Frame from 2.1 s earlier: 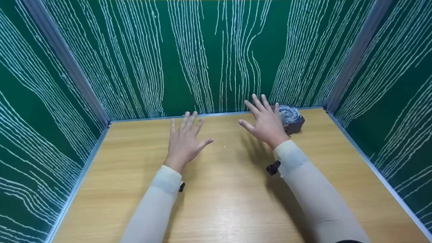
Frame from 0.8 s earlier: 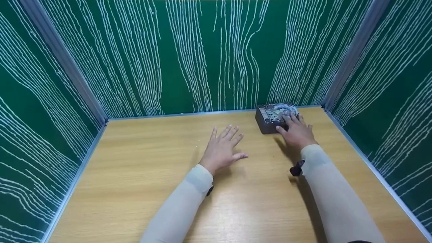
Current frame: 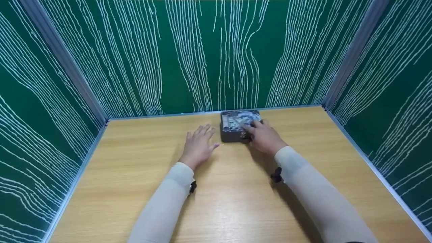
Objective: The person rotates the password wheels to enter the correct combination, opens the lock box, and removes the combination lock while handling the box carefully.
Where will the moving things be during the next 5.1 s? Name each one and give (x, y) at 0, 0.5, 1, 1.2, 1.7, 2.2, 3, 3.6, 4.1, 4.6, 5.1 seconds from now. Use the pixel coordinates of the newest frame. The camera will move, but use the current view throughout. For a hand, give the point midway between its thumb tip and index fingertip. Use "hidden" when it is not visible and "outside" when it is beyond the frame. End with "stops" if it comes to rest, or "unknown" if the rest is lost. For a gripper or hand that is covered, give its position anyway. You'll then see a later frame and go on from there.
dark tin box with illustrated lid: (240, 126) (220, 134) (216, 137) stops
small combination padlock: (244, 138) (223, 148) (219, 153) (218, 153) (219, 154) (218, 155) (217, 156) (218, 156) (221, 155) (219, 150) (219, 150)
left hand: (226, 134) (215, 136) (211, 140) (211, 141) (213, 145) (221, 158) (224, 158) (225, 153) (229, 153) (226, 150) (228, 148)
right hand: (254, 131) (236, 138) (232, 144) (235, 145) (235, 147) (235, 160) (230, 161) (229, 159) (229, 156) (230, 150) (230, 149)

